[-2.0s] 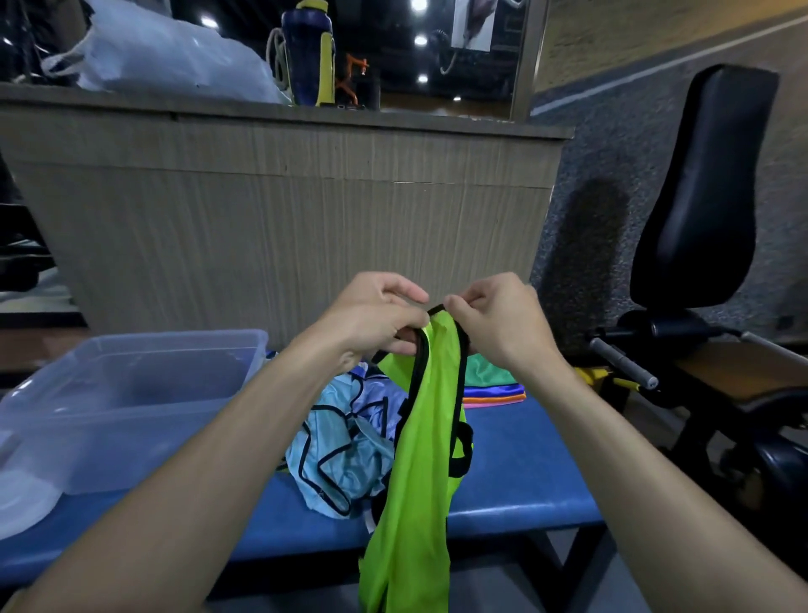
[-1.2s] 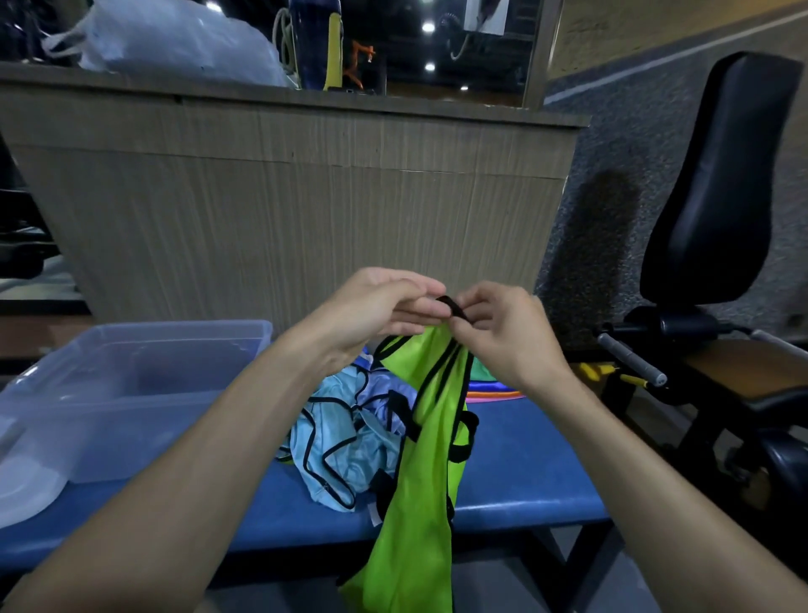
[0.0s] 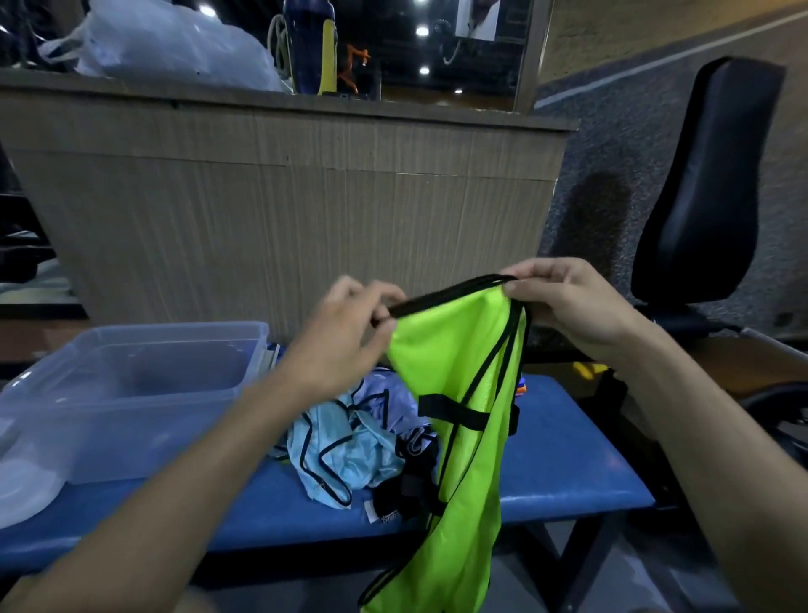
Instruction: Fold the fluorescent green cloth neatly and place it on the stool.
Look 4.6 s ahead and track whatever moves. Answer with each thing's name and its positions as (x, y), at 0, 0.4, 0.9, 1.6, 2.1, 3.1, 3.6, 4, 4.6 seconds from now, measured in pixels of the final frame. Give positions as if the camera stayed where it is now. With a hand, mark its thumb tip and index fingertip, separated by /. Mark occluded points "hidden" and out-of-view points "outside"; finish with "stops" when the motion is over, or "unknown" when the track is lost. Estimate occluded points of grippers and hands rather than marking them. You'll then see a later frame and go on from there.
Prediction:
fluorescent green vest with black trim: (465, 442) (391, 440) (447, 455) (445, 458) (641, 396) (437, 436) (430, 426) (427, 434) (419, 427)
left hand: (395, 324)/(408, 299) (428, 246)/(438, 240) (406, 291)/(385, 294) (482, 299)/(481, 307) (594, 297)/(605, 287) (379, 423)/(378, 407) (491, 470)/(493, 439) (497, 490)/(500, 453) (468, 480)/(474, 453)
right hand: (503, 292)/(494, 286) (485, 324)/(474, 334) (502, 310)/(506, 331) (527, 352)/(528, 368) (659, 255)/(661, 266) (386, 369)/(383, 348) (606, 429)/(618, 426) (592, 470)/(607, 468) (593, 425)/(591, 418)

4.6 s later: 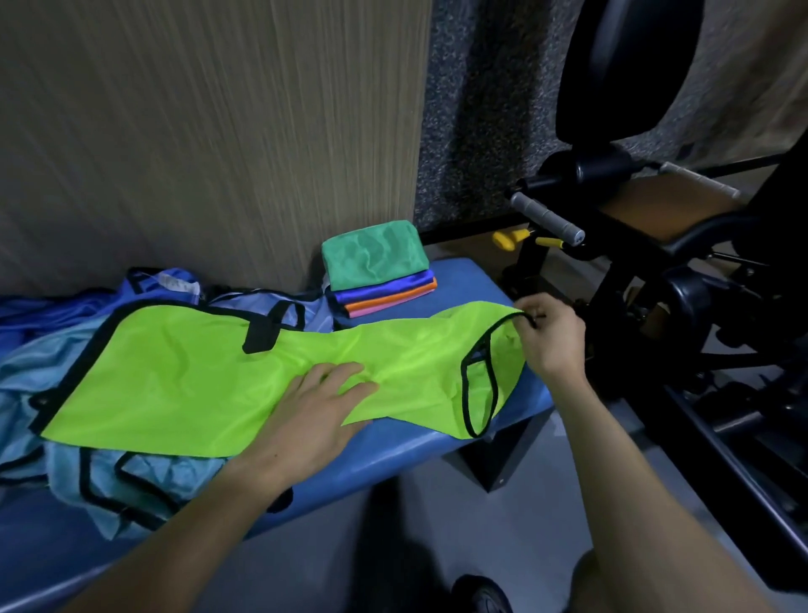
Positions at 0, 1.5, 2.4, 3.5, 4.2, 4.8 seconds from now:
fluorescent green vest with black trim: (290, 373) (287, 378) (299, 375) (351, 383) (317, 382) (326, 396)
left hand: (367, 426)/(373, 388) (394, 257)/(402, 259) (462, 291)/(444, 315) (435, 225)/(443, 229) (342, 187)/(367, 183) (378, 226)/(422, 222)
right hand: (519, 316)/(517, 308) (506, 294)/(504, 284) (523, 327)/(526, 325) (546, 300)/(539, 329) (512, 319)/(522, 295) (439, 401)/(493, 396)

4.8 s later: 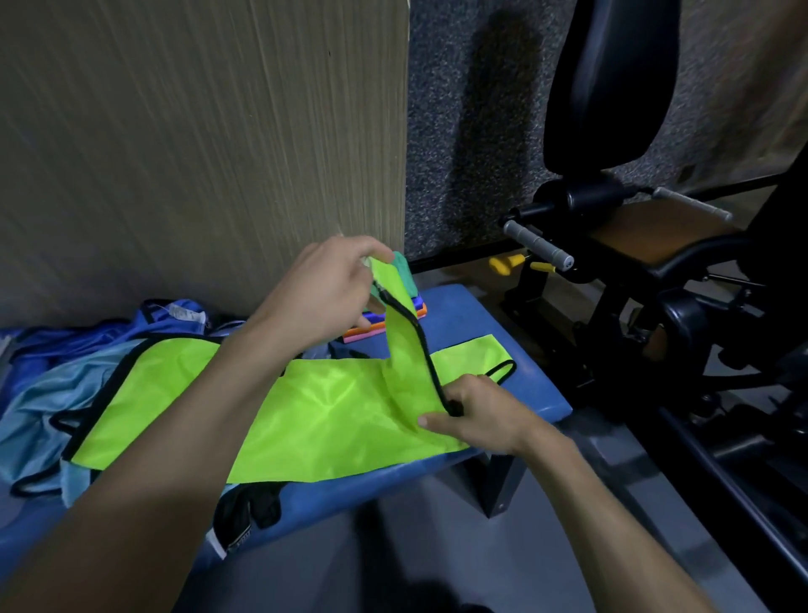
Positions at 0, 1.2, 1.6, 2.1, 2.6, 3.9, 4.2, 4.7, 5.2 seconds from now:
fluorescent green vest with black trim: (309, 417) (342, 423) (343, 434) (336, 428) (332, 441) (332, 402) (328, 409) (336, 412) (354, 433)
left hand: (355, 264)/(395, 259) (442, 357)/(414, 369) (416, 360)/(421, 350) (416, 368)/(378, 377) (402, 368)/(400, 358) (142, 302)/(143, 314) (149, 312)/(149, 317) (163, 335)/(156, 322) (367, 399)/(376, 373)
right hand: (419, 422)/(468, 417) (543, 335)/(543, 330) (544, 368)/(540, 361) (506, 334)/(506, 342) (494, 344)/(506, 341) (520, 334)/(530, 342) (535, 345)/(538, 346) (521, 348)/(531, 363) (526, 324)/(527, 319)

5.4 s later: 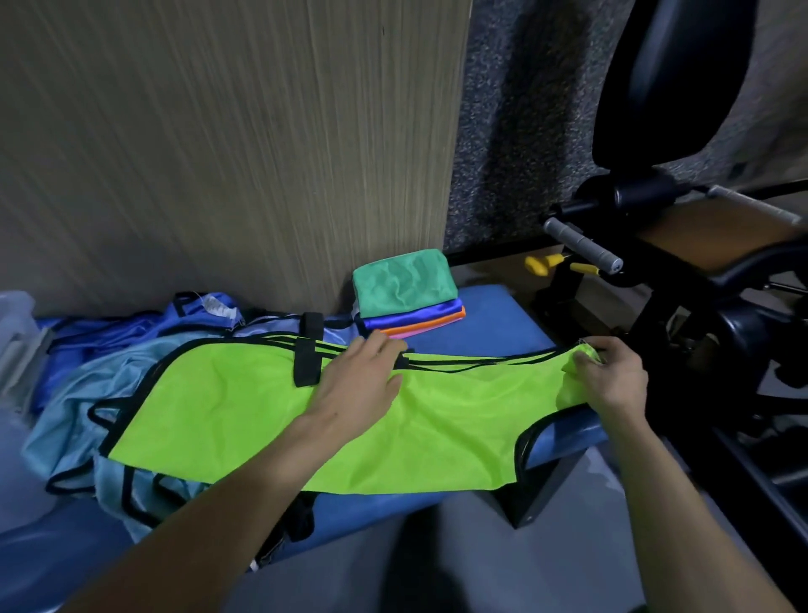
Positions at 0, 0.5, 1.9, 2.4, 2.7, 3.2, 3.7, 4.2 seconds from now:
fluorescent green vest with black trim: (372, 430) (367, 411) (402, 431) (410, 444) (407, 414) (481, 441) (472, 422) (473, 429)
left hand: (405, 371)/(405, 342) (390, 321)/(401, 311) (339, 429)/(349, 403) (416, 395)/(446, 366) (512, 440)/(510, 386) (494, 418)/(499, 387) (424, 327)/(436, 320) (504, 353)/(523, 347)
right hand: (577, 354)/(581, 344) (577, 346)/(583, 338) (606, 334)/(616, 354) (614, 328)/(623, 357) (648, 320)/(658, 349) (672, 271)/(697, 306) (658, 272)/(683, 305) (638, 278)/(663, 305)

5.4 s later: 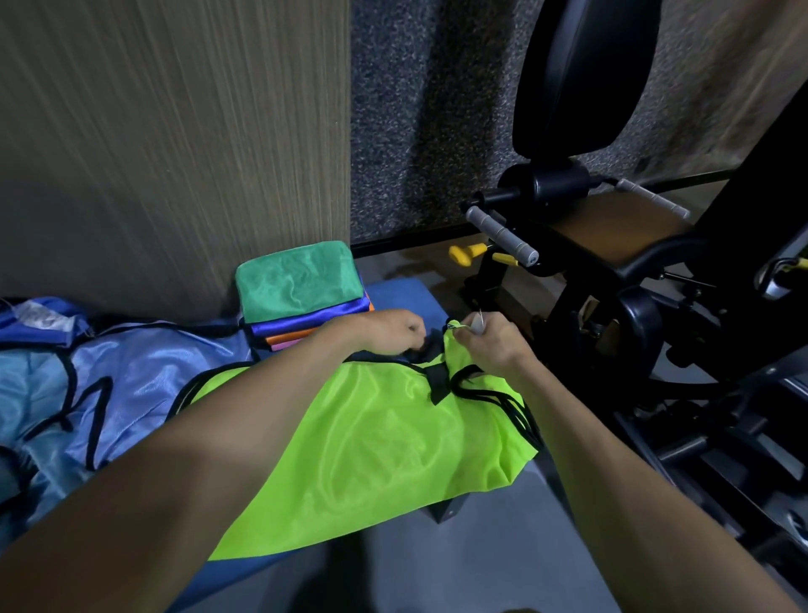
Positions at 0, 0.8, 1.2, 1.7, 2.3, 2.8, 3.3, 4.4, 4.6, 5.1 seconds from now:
fluorescent green vest with black trim: (366, 442) (366, 451) (369, 439) (379, 430) (382, 417) (383, 448) (319, 461) (320, 446) (351, 442) (358, 431)
left hand: (416, 343)/(413, 350) (452, 417)/(442, 373) (429, 324)/(417, 329) (413, 319)/(404, 319) (486, 404)/(487, 368) (362, 410)/(375, 402) (217, 334)/(242, 357) (221, 379)/(232, 345) (336, 409)/(342, 374) (353, 456)/(341, 379)
right hand: (458, 328)/(464, 341) (491, 307)/(500, 325) (527, 298)/(546, 317) (569, 283)/(574, 302) (619, 303)/(627, 314) (470, 249)/(496, 275) (210, 396)/(219, 404) (381, 377)/(386, 360) (418, 367)/(444, 367) (409, 374)/(433, 393)

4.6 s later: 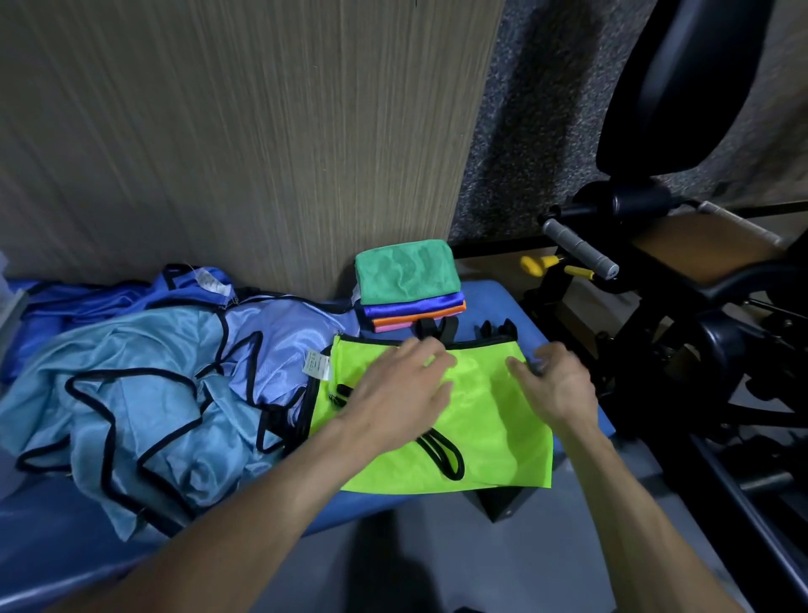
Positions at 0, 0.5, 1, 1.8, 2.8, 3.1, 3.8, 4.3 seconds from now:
fluorescent green vest with black trim: (448, 417) (454, 408) (479, 413) (406, 431) (401, 417) (407, 411) (418, 398) (451, 381)
left hand: (446, 382)/(449, 354) (455, 427)/(441, 361) (476, 426)/(467, 371) (395, 333)/(394, 357) (364, 371)/(368, 354) (400, 516)/(433, 428) (380, 439)/(374, 431) (413, 314)/(410, 330)
right hand: (510, 358)/(532, 362) (502, 363)/(523, 383) (537, 396)/(538, 382) (378, 410)/(378, 358) (405, 537)/(374, 436) (448, 506)/(422, 427) (461, 414)/(462, 429) (486, 334)/(478, 344)

